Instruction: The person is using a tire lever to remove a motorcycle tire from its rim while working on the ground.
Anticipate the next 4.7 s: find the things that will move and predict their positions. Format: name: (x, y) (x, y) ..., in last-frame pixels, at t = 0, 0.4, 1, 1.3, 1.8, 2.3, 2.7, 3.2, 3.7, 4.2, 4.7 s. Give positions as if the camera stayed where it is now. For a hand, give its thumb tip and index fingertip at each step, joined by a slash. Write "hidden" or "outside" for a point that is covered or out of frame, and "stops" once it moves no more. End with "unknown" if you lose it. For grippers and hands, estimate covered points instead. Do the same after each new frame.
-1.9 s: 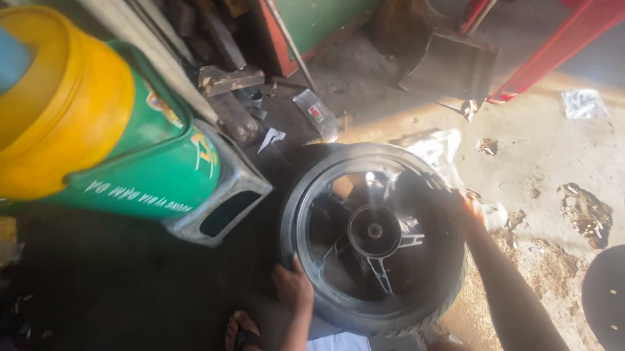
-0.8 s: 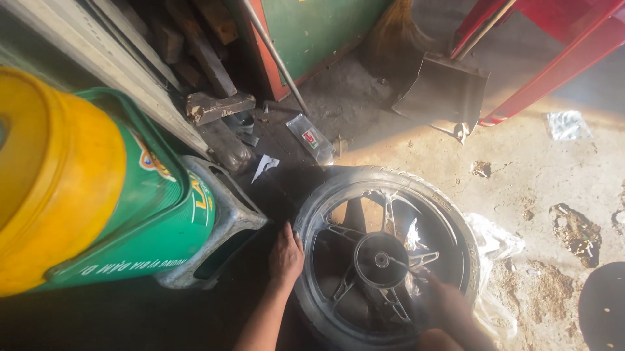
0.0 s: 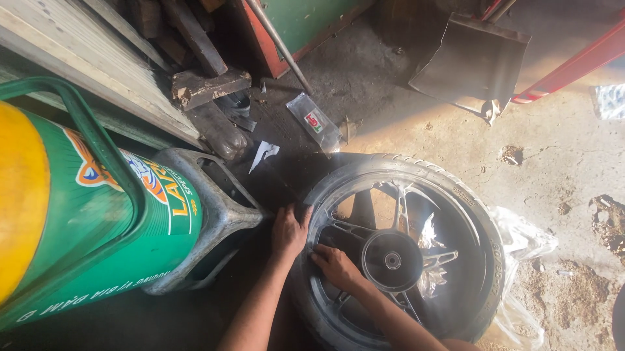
metal tire lever: (314, 253) (311, 253) (298, 268) (295, 270) (298, 276) (324, 289) (319, 289) (315, 286) (313, 301) (311, 308) (355, 289)
left hand: (311, 206)/(296, 203) (316, 209)/(294, 205) (311, 209)/(292, 208) (312, 199)/(293, 208) (318, 192)/(301, 211) (318, 190)/(298, 209) (308, 217)/(287, 221) (302, 236)/(283, 249) (302, 234)/(283, 245) stops
right hand: (314, 255)/(315, 251) (313, 257)/(315, 256) (293, 268)/(287, 278) (288, 278)/(286, 284) (266, 315)/(271, 305) (331, 291)/(326, 278) (318, 292)/(321, 287) (310, 297)/(309, 292) (312, 320)/(314, 316) (305, 324)/(313, 325) (371, 309)/(370, 299)

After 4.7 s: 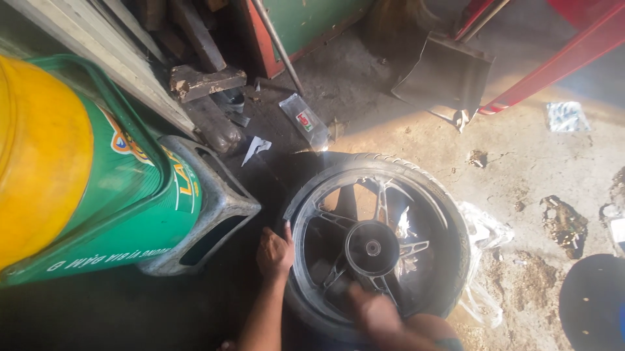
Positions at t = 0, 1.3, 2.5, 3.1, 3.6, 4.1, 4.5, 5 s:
motorcycle wheel with black tire: (373, 248) (364, 249) (368, 258) stops
metal tire lever: (337, 283) (457, 287) (299, 267) (295, 263) (301, 265) (283, 278) (277, 283) (297, 298)
left hand: (287, 225)/(270, 235) (300, 224)/(272, 211) (291, 211)/(272, 215) (292, 212)/(273, 219) (295, 212)/(275, 223) (295, 215)/(274, 225) (294, 215)/(273, 223) (294, 212)/(273, 218)
right hand: (352, 300)/(351, 292) (443, 294)/(444, 302) (300, 267)/(298, 262) (293, 266)/(293, 262) (311, 275)/(310, 279) (276, 286)/(272, 295) (274, 299)/(278, 304) (298, 316)/(296, 293)

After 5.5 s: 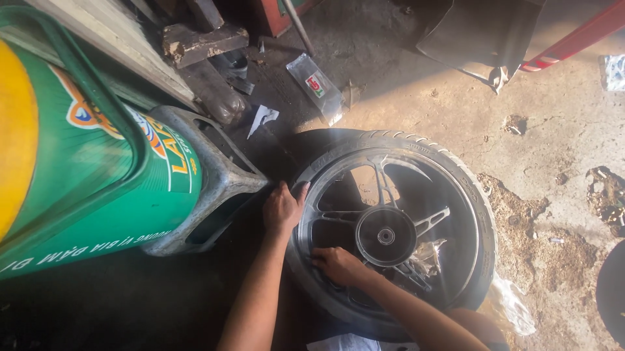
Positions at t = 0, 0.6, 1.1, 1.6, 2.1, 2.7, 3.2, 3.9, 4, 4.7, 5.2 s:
metal tire lever: (312, 256) (319, 264) (301, 281) (338, 268) (489, 182) (491, 186) (483, 188) (483, 188) (485, 187) (505, 231) (504, 235)
left hand: (307, 183)/(285, 188) (297, 214)/(279, 227) (298, 213)/(280, 225) (297, 211)/(275, 212) (340, 141)/(326, 159) (407, 133)/(378, 142) (457, 153)/(427, 156) (416, 153)/(403, 140) (367, 169)/(357, 148) (312, 204)/(281, 202) (301, 178)/(286, 197)
right hand: (313, 261)/(312, 256) (332, 274)/(335, 284) (294, 295)/(297, 299) (351, 288)/(354, 282) (487, 194)/(490, 206) (492, 197)/(494, 207) (485, 197)/(487, 207) (484, 196)/(486, 206) (484, 195)/(487, 206) (500, 239)/(497, 249) (496, 249)/(499, 257)

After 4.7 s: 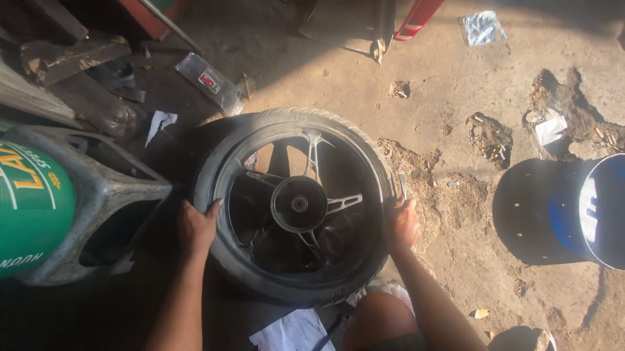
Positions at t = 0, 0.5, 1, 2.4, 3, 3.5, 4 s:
metal tire lever: (402, 188) (402, 192) (234, 229) (217, 256) (213, 271) (235, 245) (234, 247)
left hand: (222, 202)/(191, 206) (200, 178)/(195, 200) (202, 181)/(194, 191) (206, 182)/(195, 199) (203, 182)/(191, 194) stops
right hand: (398, 196)/(400, 205) (398, 206)/(403, 212) (246, 235)/(242, 225) (212, 263)/(211, 271) (212, 283)/(214, 282) (241, 248)/(236, 239) (233, 249)/(235, 246)

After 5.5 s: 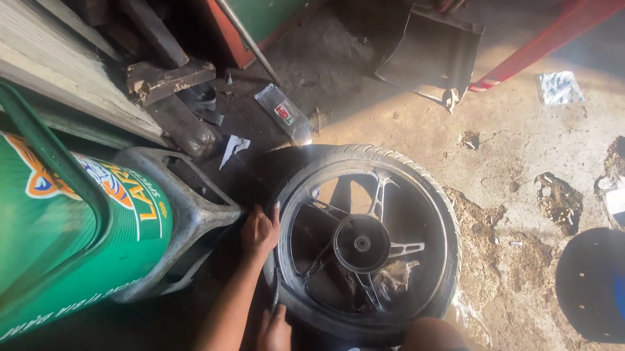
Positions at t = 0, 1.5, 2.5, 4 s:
metal tire lever: (276, 292) (458, 222) (316, 276) (297, 281)
left hand: (278, 204)/(262, 212) (293, 164)/(280, 187) (271, 215)/(258, 223) (274, 217)/(259, 224)
right hand: (264, 327)/(275, 321) (445, 238)/(455, 238) (331, 278)/(330, 272) (303, 289)/(297, 282)

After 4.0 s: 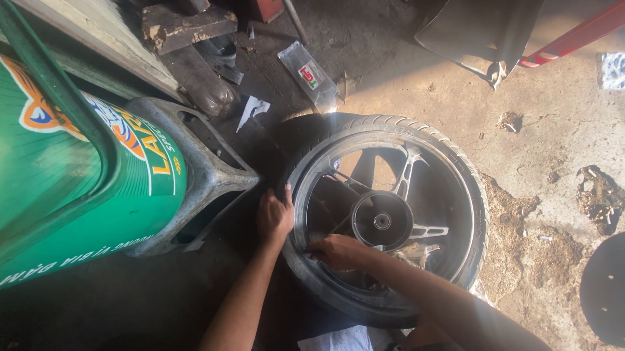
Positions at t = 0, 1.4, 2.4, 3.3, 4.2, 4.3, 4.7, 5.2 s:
metal tire lever: (309, 252) (300, 274) (331, 265) (494, 192) (482, 218) (482, 219) (489, 203) (423, 226)
left hand: (289, 185)/(272, 191) (289, 190)/(273, 199) (289, 187)/(276, 197) (323, 126)/(307, 139) (432, 132)/(400, 139) (432, 132)/(402, 138) (347, 148)/(334, 125) (286, 194)/(269, 195)
right hand: (314, 260)/(308, 252) (295, 296)/(298, 299) (342, 277)/(347, 281) (478, 205)/(489, 213) (473, 234)/(479, 239) (474, 234)/(479, 238) (479, 221)/(482, 224) (484, 214)/(486, 207)

